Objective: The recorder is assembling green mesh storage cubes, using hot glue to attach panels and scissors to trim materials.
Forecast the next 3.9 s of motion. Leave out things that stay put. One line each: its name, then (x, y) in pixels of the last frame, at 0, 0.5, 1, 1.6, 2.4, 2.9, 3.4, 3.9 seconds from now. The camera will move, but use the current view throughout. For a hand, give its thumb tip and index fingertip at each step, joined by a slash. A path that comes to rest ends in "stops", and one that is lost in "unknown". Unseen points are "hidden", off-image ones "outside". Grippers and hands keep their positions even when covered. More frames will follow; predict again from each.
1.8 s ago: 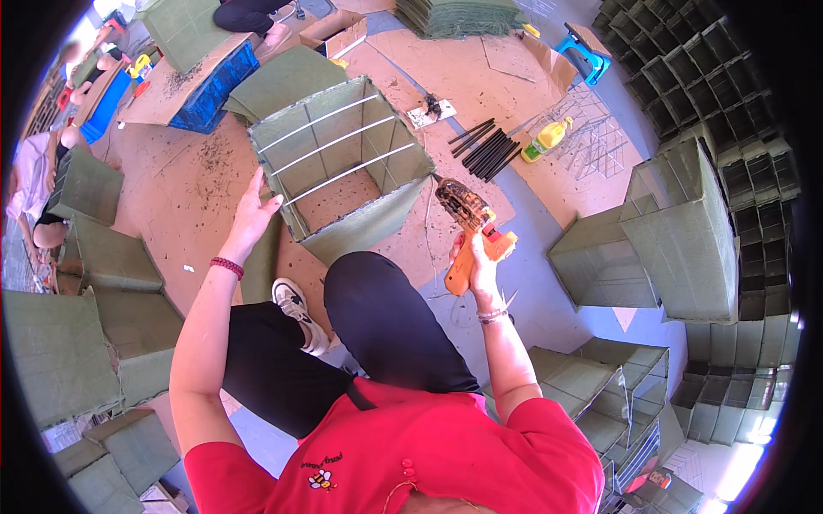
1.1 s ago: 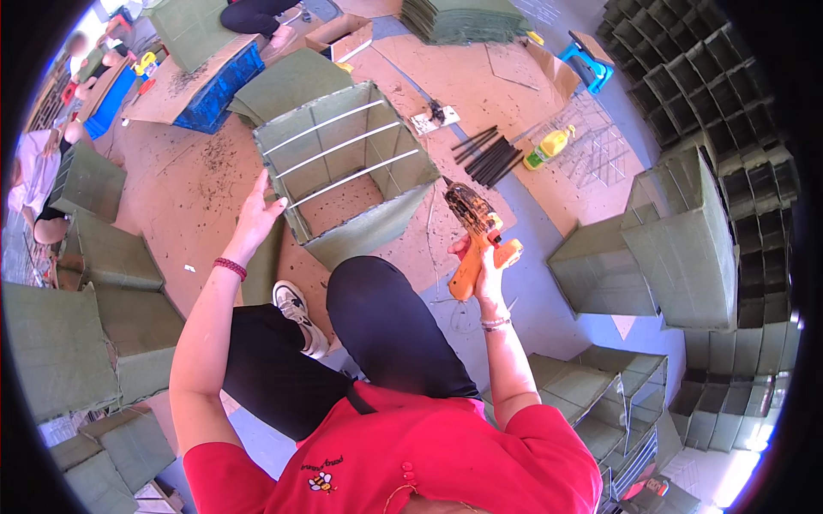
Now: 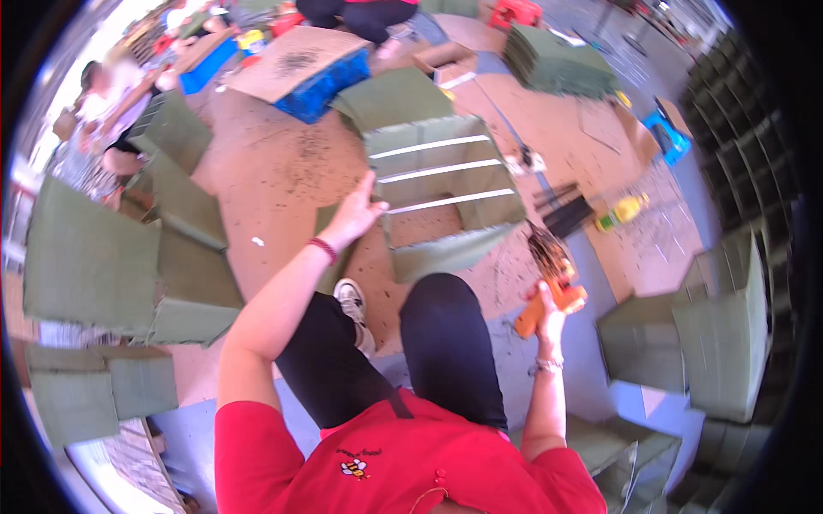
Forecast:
orange hot glue gun: (554, 272) (543, 277) (539, 275) (536, 278) (566, 270) (561, 293) (527, 257) (545, 262)
black glue stick: hidden hidden hidden hidden hidden (584, 222) (581, 220) (553, 276)
left hand: (379, 205)/(364, 173) (372, 203)/(359, 171) (371, 203)/(359, 170) (373, 203)/(361, 170) (538, 329)/(548, 300) (543, 339)/(538, 315) (540, 304)/(526, 293) (542, 318)/(536, 307)
right hand: (537, 280)/(539, 281) (532, 284)/(531, 281) (529, 283)/(528, 280) (525, 287)/(523, 285) (559, 289)/(555, 266) (547, 275)/(542, 276) (549, 238)/(553, 241) (536, 299)/(533, 304)

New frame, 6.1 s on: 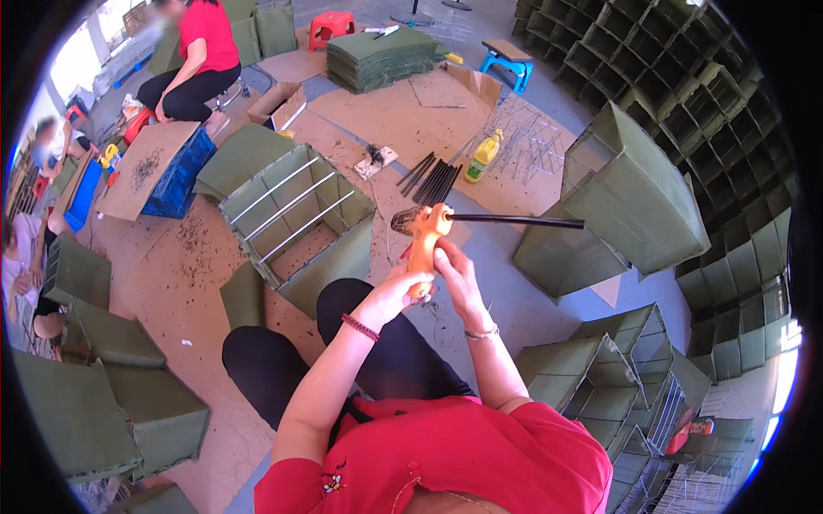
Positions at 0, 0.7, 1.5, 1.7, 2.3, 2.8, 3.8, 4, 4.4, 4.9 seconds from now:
orange hot glue gun: (424, 229) (446, 238) (437, 250) (438, 252) (401, 257) (399, 259) (397, 262) (401, 259) (409, 254) (417, 246)
black glue stick: (517, 221) (540, 247) (537, 282) (526, 275) (478, 284) (478, 283) (475, 287) (476, 287) (483, 287) (490, 284)
left hand: (427, 273)/(429, 272) (488, 273)/(488, 256) (499, 275)/(505, 262) (350, 221)/(348, 209) (225, 259)/(228, 263) (239, 257)/(244, 260) unknown
right hand: (438, 250)/(435, 239) (444, 271)/(439, 251) (435, 286)/(433, 256) (434, 276)/(429, 260) (395, 281)/(391, 273) (395, 285)/(391, 274) (393, 288)/(390, 278) (396, 284)/(393, 275) (403, 279)/(401, 270) (409, 269)/(408, 261)

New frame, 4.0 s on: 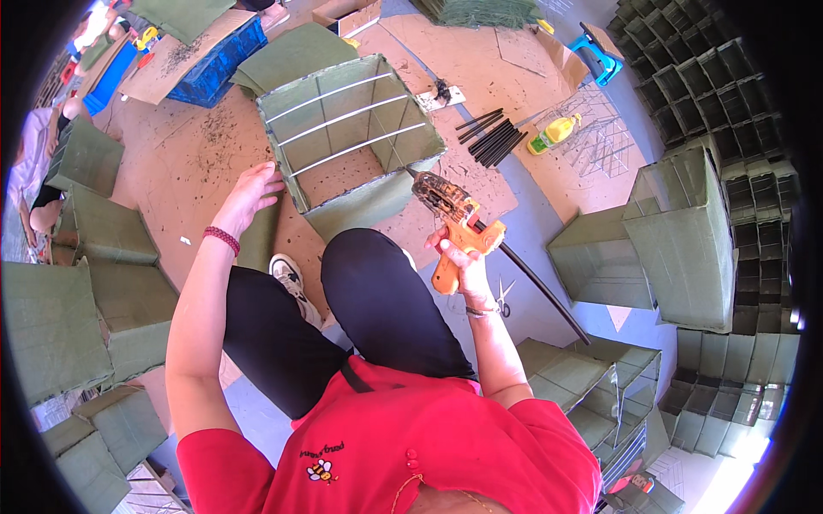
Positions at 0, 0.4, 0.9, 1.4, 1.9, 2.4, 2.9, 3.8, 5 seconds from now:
orange hot glue gun: (458, 218) (466, 215) (478, 209) (488, 206) (476, 212) (474, 213) (449, 224) (431, 228) (445, 221)
right hand: (444, 244)/(442, 232) (452, 240)/(451, 228) (462, 231)/(462, 221) (472, 225)/(473, 215) (459, 234)/(457, 226) (458, 234)/(457, 225) (437, 254)/(436, 245) (422, 259)/(421, 250) (436, 249)/(432, 238)

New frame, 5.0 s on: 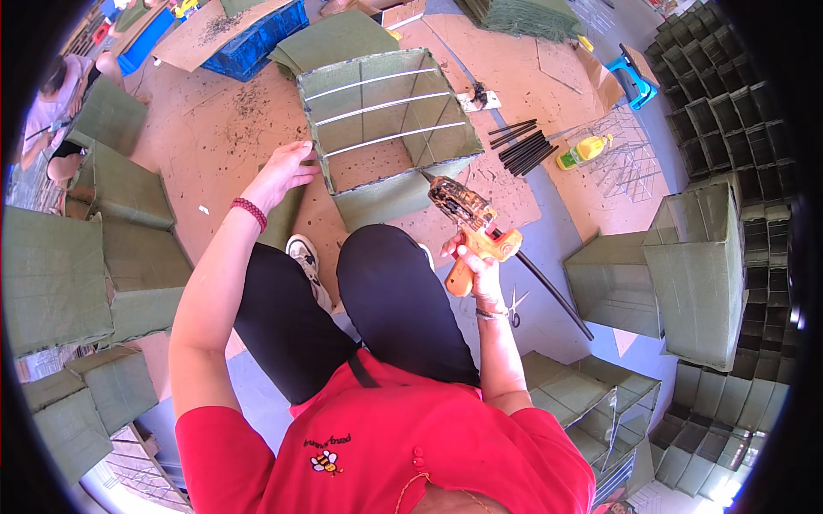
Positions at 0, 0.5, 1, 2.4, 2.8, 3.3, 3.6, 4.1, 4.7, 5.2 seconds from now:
orange hot glue gun: (473, 222) (472, 224) (454, 225) (445, 229) (406, 232) (388, 231) (385, 232) (428, 233) (529, 211) (531, 211)
black glue stick: (556, 294) (554, 295) (547, 290) (546, 292) (537, 274) (533, 269) (532, 270) (546, 282) (567, 288) (563, 287)
right hand: (461, 249)/(459, 238) (459, 248)/(457, 237) (442, 254)/(442, 242) (448, 254)/(447, 245) (423, 254)/(424, 247) (413, 253)/(413, 243) (409, 255)/(409, 244) (437, 259)/(436, 247) (503, 236)/(498, 225) (501, 234)/(499, 223)

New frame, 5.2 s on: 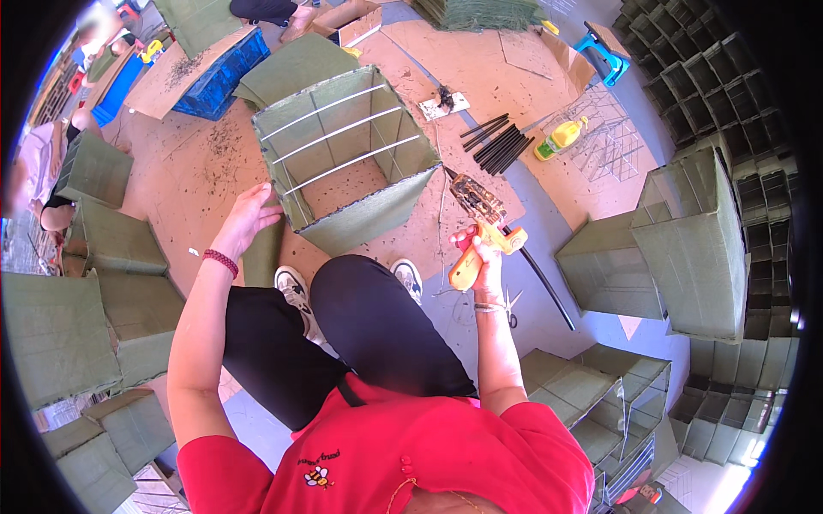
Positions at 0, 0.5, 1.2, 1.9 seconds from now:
orange hot glue gun: (485, 221) (489, 239) (461, 228) (461, 228)
black glue stick: (548, 287) (515, 302) (495, 282) hidden
green fabric panel: (262, 254) (262, 254) (262, 254) (194, 242)
left hand: (267, 184)/(272, 185) (238, 187)/(245, 188) (246, 301)/(244, 308) (181, 241)/(180, 247)
right hand: (475, 242)/(473, 229) (478, 245)/(473, 242) (496, 269)/(491, 275) (510, 246)/(507, 250)

